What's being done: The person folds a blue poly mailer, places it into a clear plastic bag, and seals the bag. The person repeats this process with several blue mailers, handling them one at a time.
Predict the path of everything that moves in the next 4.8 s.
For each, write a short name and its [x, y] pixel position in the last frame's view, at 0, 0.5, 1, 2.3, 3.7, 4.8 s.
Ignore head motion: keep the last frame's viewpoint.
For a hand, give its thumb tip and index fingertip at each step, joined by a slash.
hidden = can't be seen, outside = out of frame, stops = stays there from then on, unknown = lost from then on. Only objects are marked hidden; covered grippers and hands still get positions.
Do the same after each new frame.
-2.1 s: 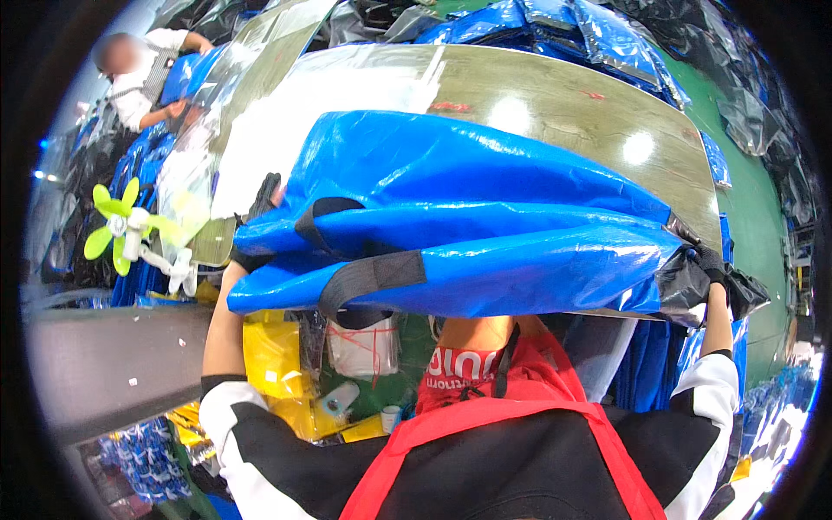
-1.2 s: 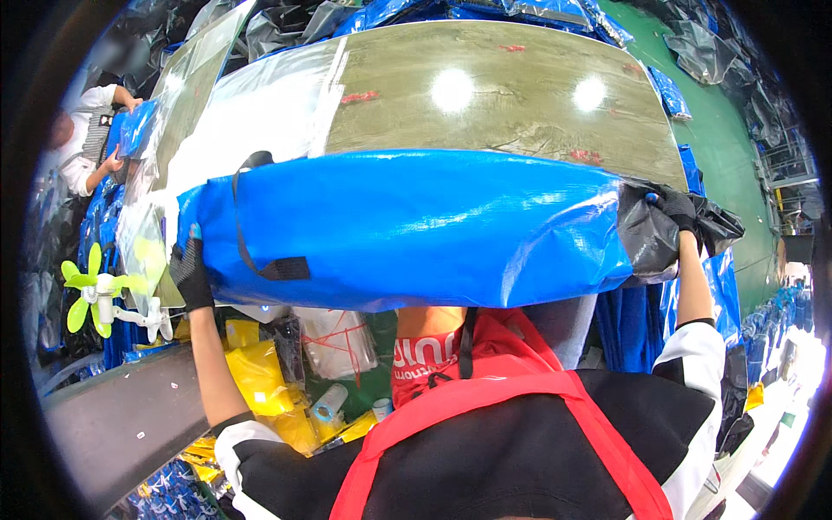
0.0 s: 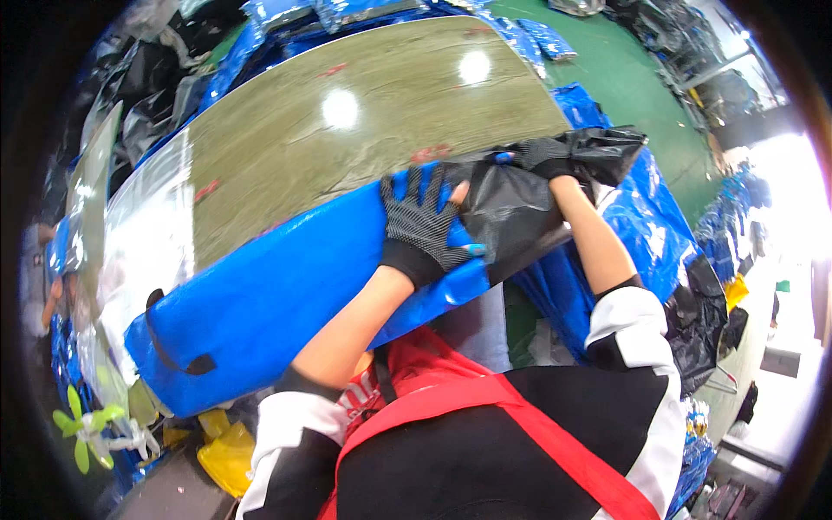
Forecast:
blue and black poly mailer: [358, 266] [386, 249] [387, 243] [330, 308] [411, 231] [413, 271]
left hand: [477, 254]/[464, 186] [488, 233]/[458, 174] [511, 221]/[501, 180] [306, 297]/[287, 255] [478, 135]/[456, 128] [399, 180]/[399, 155]
right hand: [500, 152]/[509, 129] [582, 160]/[592, 140] [518, 251]/[564, 200] [394, 309]/[352, 274] [353, 316]/[346, 294] [481, 265]/[465, 260]

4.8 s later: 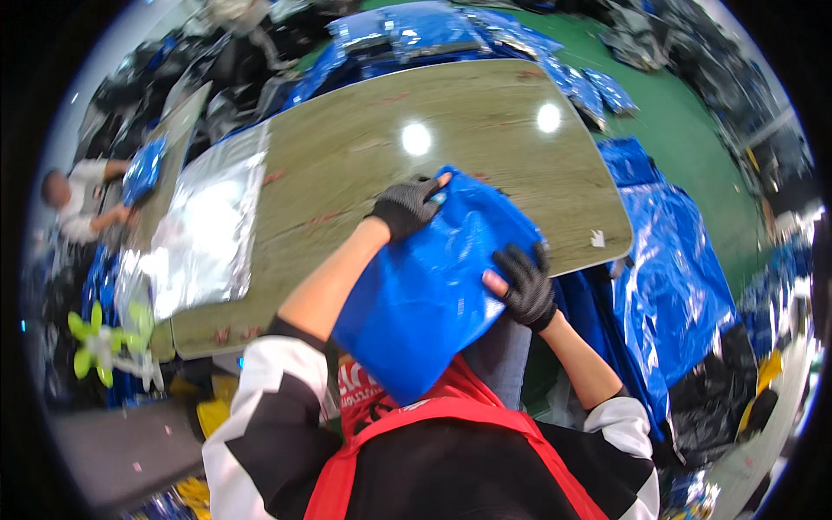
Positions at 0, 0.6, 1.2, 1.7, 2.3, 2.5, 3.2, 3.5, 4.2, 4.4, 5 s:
blue and black poly mailer: [435, 279] [448, 195] [467, 200] [455, 252] [440, 259] [366, 313] [352, 326] [349, 324] [347, 326] [348, 329] [355, 325]
clear plastic packing bag: hidden [209, 231] [293, 243] [284, 250] [279, 247] [272, 225] [292, 202] [295, 201] [292, 203] [294, 201] [311, 200]
clear plastic packing bag: hidden hidden [260, 241] [299, 229] stops
left hand: [439, 197]/[443, 177] [380, 254]/[376, 239] [330, 317]/[330, 284] [330, 259]/[317, 251] [310, 249]/[309, 247] [296, 237]/[293, 238] [295, 280]/[283, 261] [258, 276]/[255, 272] [262, 272]/[277, 265] [270, 270]/[285, 266] [280, 269]/[297, 267]
right hand: [498, 284]/[481, 274] [494, 226]/[494, 219] [529, 234]/[520, 222] [518, 235]/[508, 229] [502, 236]/[495, 227] [409, 317]/[418, 292] [380, 197]/[383, 209] [366, 233]/[370, 232] [389, 227]/[390, 225] [401, 232]/[400, 227] [429, 251]/[423, 237]

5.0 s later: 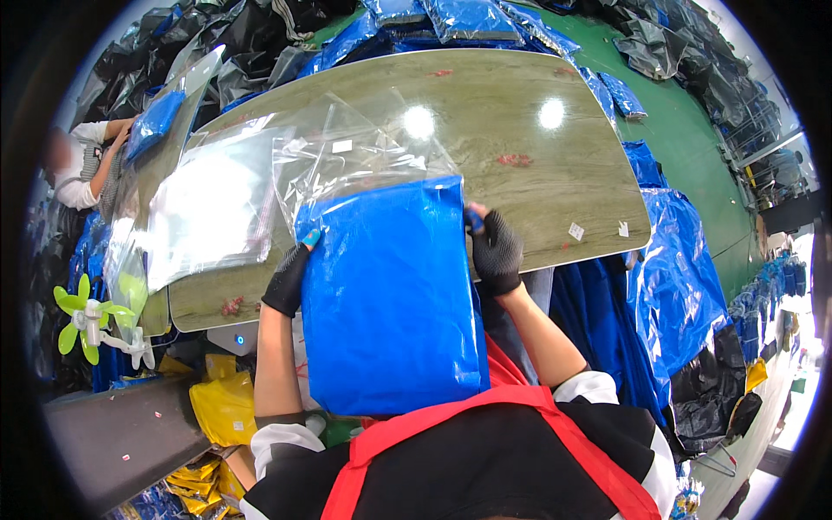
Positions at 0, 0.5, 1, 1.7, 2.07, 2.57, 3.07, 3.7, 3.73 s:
blue and black poly mailer: [393, 296] [410, 298] [467, 292] [478, 287] [474, 289] [491, 290] [474, 289] [465, 295] [464, 298]
clear plastic packing bag: [368, 156] [407, 161] [476, 163] [484, 211] [476, 214] [486, 218] [468, 215] [468, 236] [466, 239]
left hand: [313, 232]/[324, 234] [337, 247]/[337, 245] [401, 258]/[392, 242] [399, 235]/[421, 232] [419, 345]/[419, 305] [455, 262]/[441, 235] [425, 293]/[429, 266] [402, 250]/[413, 236] [407, 257]/[414, 241]
right hand: [476, 224]/[471, 209] [459, 244]/[451, 231] [525, 270]/[534, 294] [544, 296]/[533, 262] [528, 351]/[531, 316] [546, 290]/[541, 271] [532, 308]/[515, 272] [529, 274]/[532, 246] [532, 273]/[529, 249]

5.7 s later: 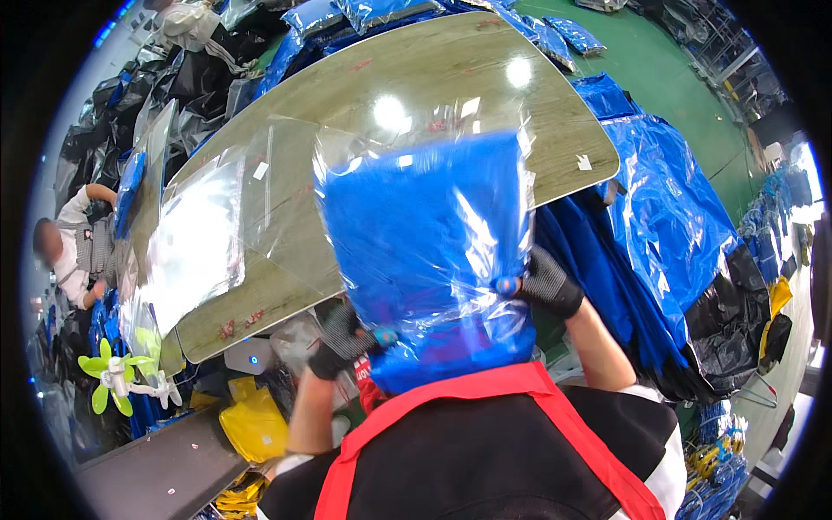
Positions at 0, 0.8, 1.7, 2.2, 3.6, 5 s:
blue and black poly mailer: [435, 253] [408, 238] [406, 238] [399, 242] [392, 222] [418, 214]
clear plastic packing bag: [429, 234] [416, 266] [409, 265] [402, 269] [393, 236] [417, 234]
left hand: [390, 339]/[383, 300] [314, 209]/[299, 192] [317, 188]/[318, 185] [307, 195]/[292, 174] [263, 167]/[268, 165] [339, 191]/[334, 171]
right hand: [491, 276]/[484, 243] [477, 168]/[489, 133] [459, 156]/[467, 133] [457, 167]/[463, 139] [473, 91]/[482, 90] [467, 168]/[461, 155]

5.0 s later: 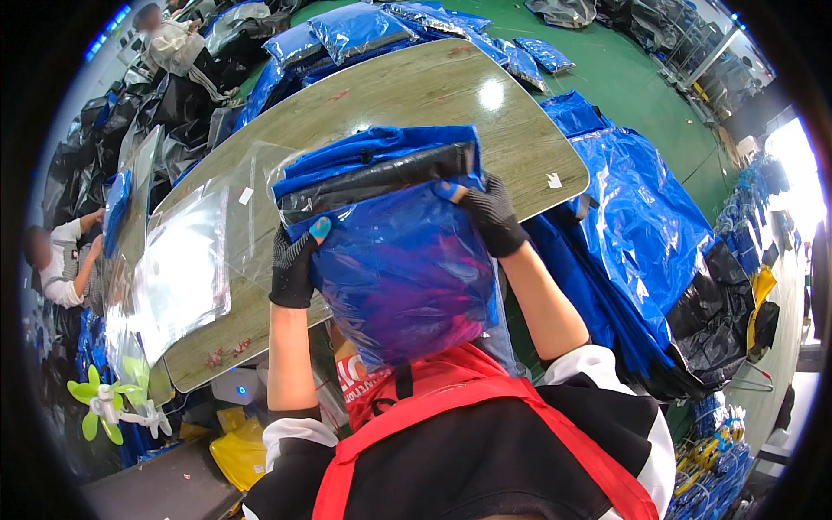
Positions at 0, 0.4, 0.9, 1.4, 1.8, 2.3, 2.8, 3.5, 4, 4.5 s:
blue and black poly mailer: [397, 240] [389, 268] [396, 272] [355, 229] [276, 63] [394, 271] [400, 293] [396, 282] stops
clear plastic packing bag: [397, 260] [392, 281] [396, 278] [356, 236] [274, 48] [394, 271] [399, 287] stops
thin adhesive backing strip: hidden hidden hidden hidden hidden hidden [358, 184] [372, 175] [365, 173] [375, 166]
left hand: [321, 221]/[316, 201] [400, 223]/[395, 177] [390, 183]/[385, 180] [231, 200]/[226, 180] [105, 133]/[107, 117] [273, 169]/[281, 174] [312, 208]/[311, 212] [303, 204]/[307, 198] [297, 205]/[307, 203] [300, 208]/[308, 206]
right hand: [440, 194]/[435, 182] [441, 172]/[425, 167] [426, 134]/[419, 145] [436, 74]/[422, 77] outside [431, 97]/[440, 94] [323, 215]/[329, 207] [308, 205]/[309, 197] [309, 201]/[303, 193] [324, 175]/[328, 169]

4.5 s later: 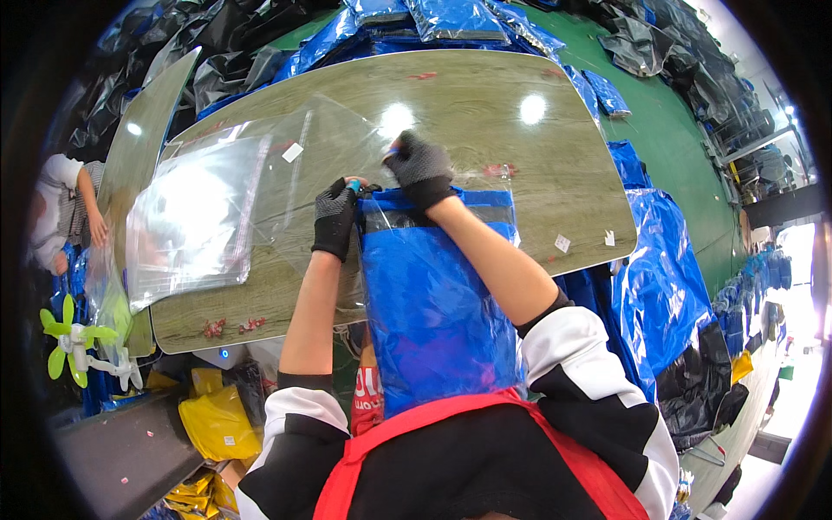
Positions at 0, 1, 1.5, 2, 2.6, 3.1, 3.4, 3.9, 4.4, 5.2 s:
blue and black poly mailer: [439, 296] [445, 292] [445, 296] [443, 298] [444, 302] [447, 301] [444, 305] [448, 305] [446, 306] [433, 242]
clear plastic packing bag: [439, 292] [445, 292] [445, 296] [443, 298] [444, 302] [447, 301] [444, 305] [448, 305] [446, 306] [433, 242]
clear plastic packing bag: [315, 169] [315, 169] [315, 169] [315, 169] [315, 169] [315, 169] [315, 169] [315, 169] [315, 169] [257, 176]
thin adhesive backing strip: [449, 166] [557, 181] [557, 181] [557, 181] [557, 181] [557, 181] [557, 181] [557, 181] [557, 181] hidden
left hand: [355, 185]/[363, 185] [464, 219]/[467, 206] [421, 227]/[423, 207] [420, 233]/[422, 212] [391, 220]/[391, 214] [385, 226]/[393, 220] [406, 244]/[400, 211] [412, 234]/[415, 204] [397, 219]/[398, 192] [225, 194]/[212, 187]
right hand: [394, 159]/[399, 154] [486, 208]/[478, 202] [462, 213]/[463, 188] [451, 221]/[452, 218] [453, 224]/[459, 225] [428, 253]/[424, 216] [430, 252]/[424, 219] [435, 244]/[433, 211] [458, 225]/[471, 192] [483, 178]/[466, 141]

